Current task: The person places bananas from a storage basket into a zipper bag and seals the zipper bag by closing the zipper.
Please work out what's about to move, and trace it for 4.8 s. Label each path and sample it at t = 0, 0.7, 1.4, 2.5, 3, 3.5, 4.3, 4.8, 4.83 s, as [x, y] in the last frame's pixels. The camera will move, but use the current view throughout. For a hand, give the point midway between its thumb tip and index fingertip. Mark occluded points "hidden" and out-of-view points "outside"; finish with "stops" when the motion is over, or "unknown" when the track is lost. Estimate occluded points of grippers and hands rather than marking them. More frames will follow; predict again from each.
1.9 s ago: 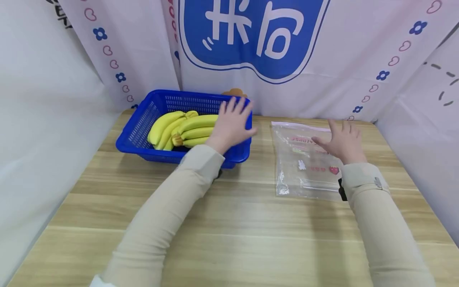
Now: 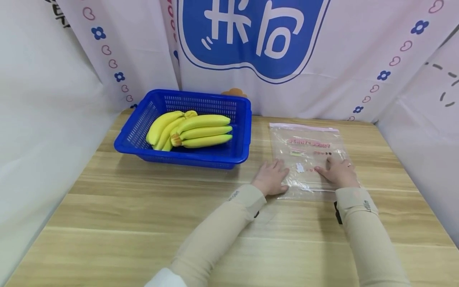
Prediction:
left hand: [282, 178] [283, 182] [284, 175] [283, 176] [283, 175] [277, 172] stops

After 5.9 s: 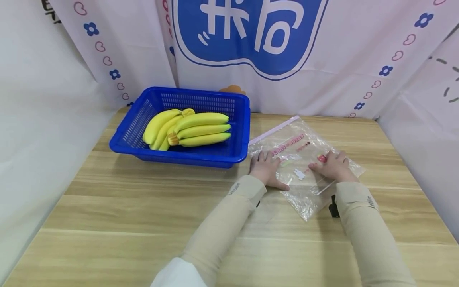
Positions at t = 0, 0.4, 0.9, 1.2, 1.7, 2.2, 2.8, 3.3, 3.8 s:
left hand: [278, 173] [277, 173] [275, 172] [276, 166] [265, 161] [268, 166] stops
right hand: [314, 160] [312, 165] [303, 164] stops

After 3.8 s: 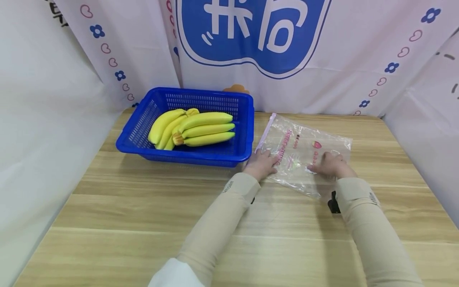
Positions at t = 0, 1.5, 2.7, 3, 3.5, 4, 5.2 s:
left hand: [272, 165] [273, 167] [275, 167] [272, 165] [267, 163] [259, 152] unknown
right hand: [310, 161] [310, 159] [306, 158] [306, 158] [306, 158] [301, 159] [281, 151]

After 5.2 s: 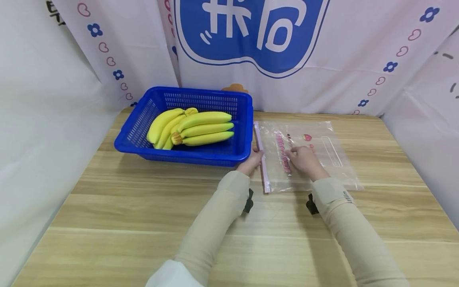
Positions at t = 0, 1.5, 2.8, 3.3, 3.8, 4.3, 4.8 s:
clear plastic zipper bag with pink seal: [304, 155] [310, 154] [312, 149] [307, 141] [315, 136] [310, 133] [305, 122]
right hand: [280, 151] [269, 151] [278, 147] [301, 132] [322, 119] [308, 117] [300, 111]

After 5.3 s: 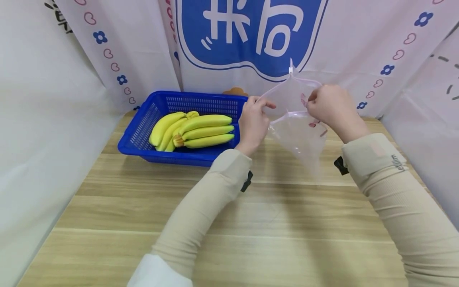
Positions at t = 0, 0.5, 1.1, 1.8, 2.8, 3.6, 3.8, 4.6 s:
clear plastic zipper bag with pink seal: [298, 120] [296, 114] [290, 116] [287, 138] [288, 143] [294, 144] [296, 143] [300, 146]
left hand: [261, 109] [256, 102] [254, 103] [253, 110] [257, 111] [214, 106] [199, 110] [187, 124]
right hand: [302, 102] [308, 98] [308, 100] [305, 110] [297, 111] [302, 112] [303, 112] [309, 117]

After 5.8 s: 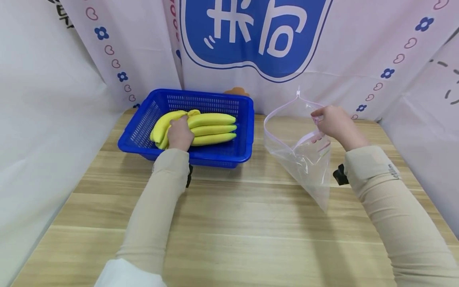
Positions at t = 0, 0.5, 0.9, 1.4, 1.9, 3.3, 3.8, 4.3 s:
clear plastic zipper bag with pink seal: [303, 148] [302, 148] [301, 147] [301, 146] [297, 140] [292, 142] stops
yellow banana bunch with green tips: [207, 129] [205, 124] [208, 112] [218, 91] [239, 85] [268, 96] [274, 101] [274, 102]
left hand: [182, 124] [180, 121] [183, 111] [193, 94] [210, 88] [242, 93] [254, 98] [245, 95]
right hand: [309, 120] [307, 119] [307, 118] [306, 116] [305, 109] [296, 112] [294, 111] [292, 110]

